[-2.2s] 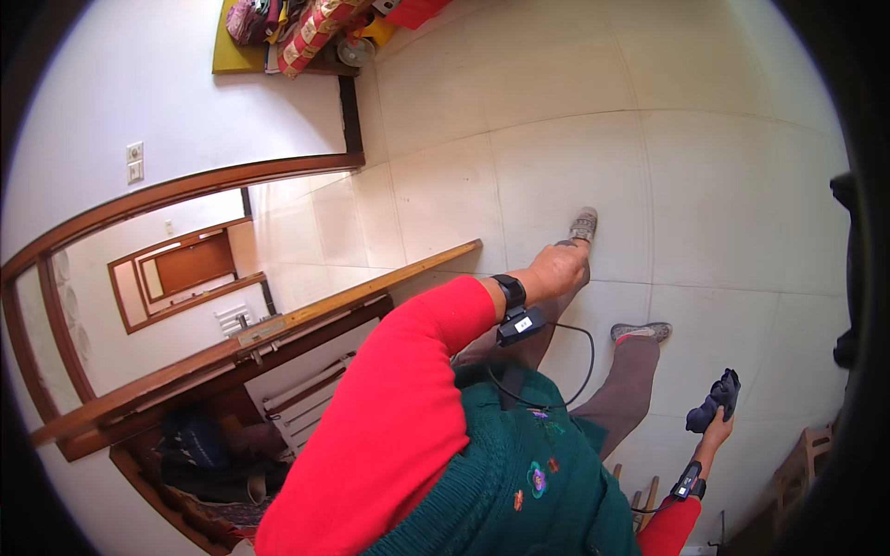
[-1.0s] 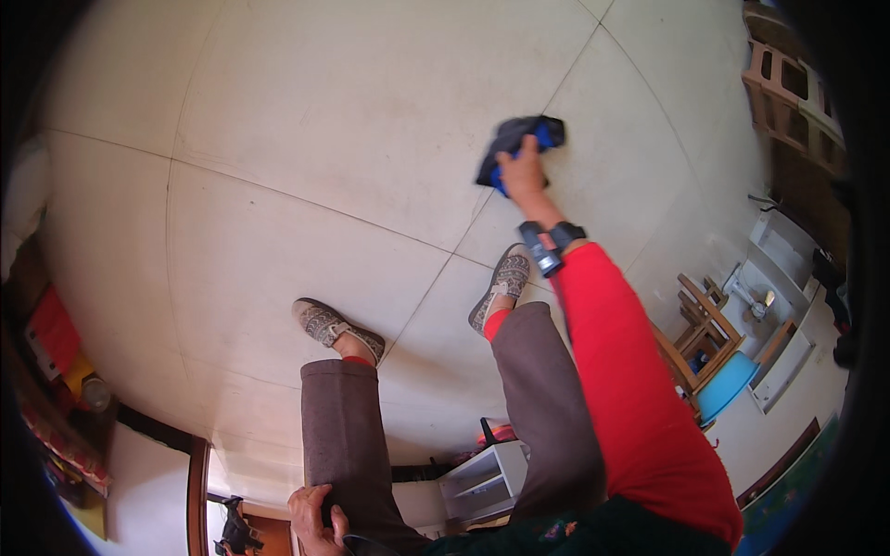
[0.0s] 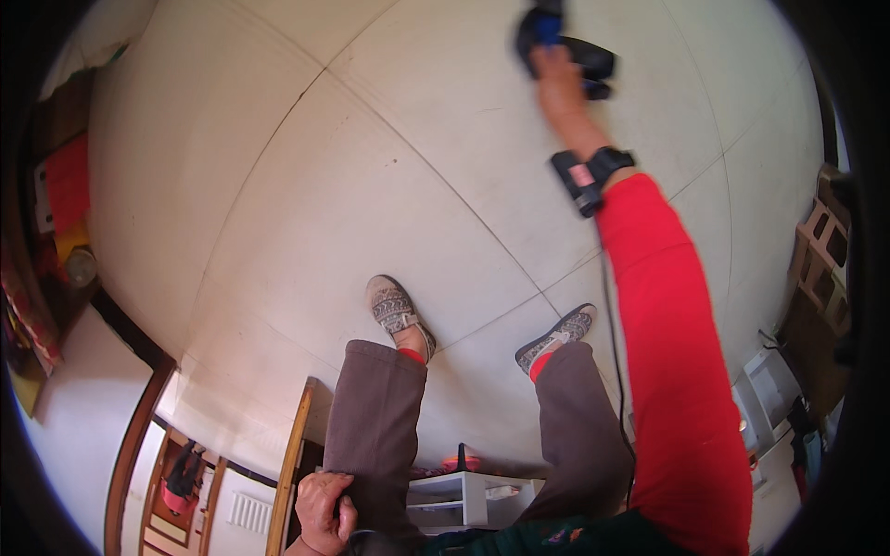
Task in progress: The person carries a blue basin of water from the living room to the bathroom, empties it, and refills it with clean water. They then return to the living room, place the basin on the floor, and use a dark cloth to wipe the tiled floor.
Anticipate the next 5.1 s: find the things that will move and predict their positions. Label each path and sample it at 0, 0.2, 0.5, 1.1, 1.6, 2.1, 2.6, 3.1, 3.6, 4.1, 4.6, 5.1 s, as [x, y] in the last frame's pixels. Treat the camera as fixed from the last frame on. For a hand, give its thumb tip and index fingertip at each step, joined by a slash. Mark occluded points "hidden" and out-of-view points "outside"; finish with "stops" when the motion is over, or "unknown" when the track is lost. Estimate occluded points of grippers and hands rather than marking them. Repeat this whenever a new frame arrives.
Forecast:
blue and dark gray cloth: [562, 50] [378, 191] [469, 191] [591, 66] [556, 19] [310, 98] [321, 300] [407, 91] hidden hidden hidden [85, 212]
wooden door with metal handle: [298, 466] [298, 466] [298, 466] [298, 466] [298, 466] [298, 466] [298, 466] [298, 466] [298, 466] outside outside [304, 510]
left hand: [346, 499]/[349, 481] [357, 503]/[356, 484] [383, 500]/[381, 485] [369, 449]/[368, 434] [324, 484]/[314, 469] [310, 494]/[300, 479] [355, 511]/[341, 495] [367, 478]/[353, 466] [300, 472]/[295, 460] [292, 518]/[299, 517] [304, 533]/[317, 528] [326, 540]/[338, 534]
right hand: [534, 69]/[537, 63] [389, 216]/[376, 208] [478, 202]/[466, 197] [611, 74]/[613, 42] [568, 22]/outside [330, 127]/[305, 104] [325, 304]/[326, 309] [408, 78]/[396, 77] unknown

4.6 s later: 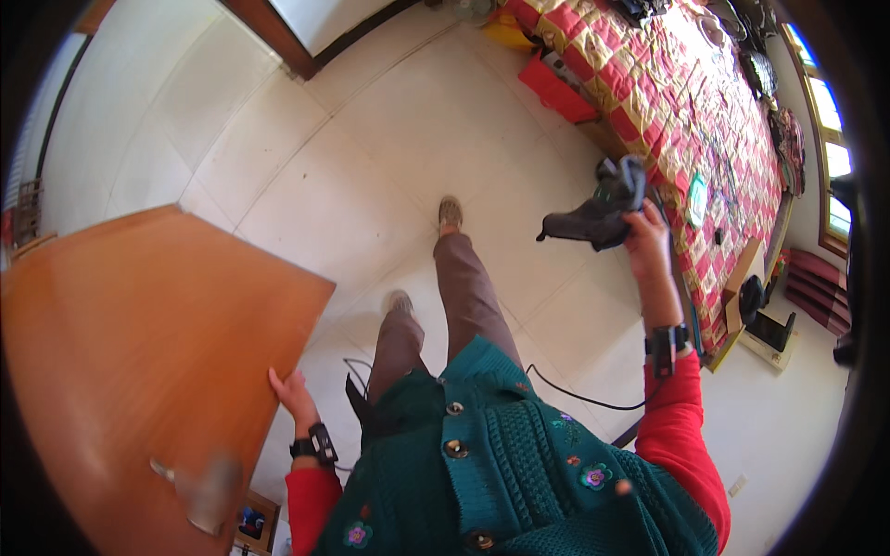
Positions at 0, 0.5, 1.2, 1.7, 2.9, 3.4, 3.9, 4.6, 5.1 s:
blue and dark gray cloth: [602, 208] [541, 174] [505, 144] [423, 169] [421, 198] [345, 148] [317, 162] [300, 253] [340, 194]
wooden door with metal handle: [150, 373] [193, 319] [233, 347] stops
left hand: [295, 373]/[272, 367] [285, 387]/[273, 384] [329, 310]/[326, 300] [330, 305]/[329, 299] [324, 318]/[323, 306] [321, 321]/[316, 311] [324, 328]/[319, 321] [324, 334]/[318, 326] [337, 343]/[331, 335]
right hand: [626, 213]/[626, 193] [544, 173]/[550, 165] [491, 152]/[500, 140] [438, 183]/[429, 175] [413, 215]/[406, 204] [335, 159]/[332, 152] [318, 163]/[316, 156] [306, 266]/[302, 271] [356, 202]/[347, 203]

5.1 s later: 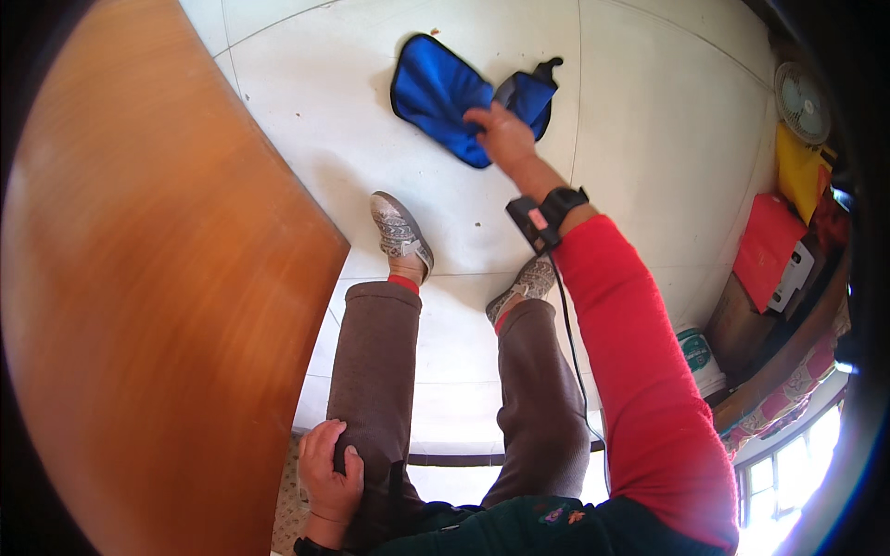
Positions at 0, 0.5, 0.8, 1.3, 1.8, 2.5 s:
blue and dark gray cloth: [466, 101] [485, 223] [510, 70] [402, 91] [421, 77] [432, 99]
right hand: [481, 137]/[466, 126] [490, 216]/[479, 207] [525, 64]/[527, 37] [409, 118]/[382, 108] [449, 65]/[428, 34] [476, 113]/[460, 86]

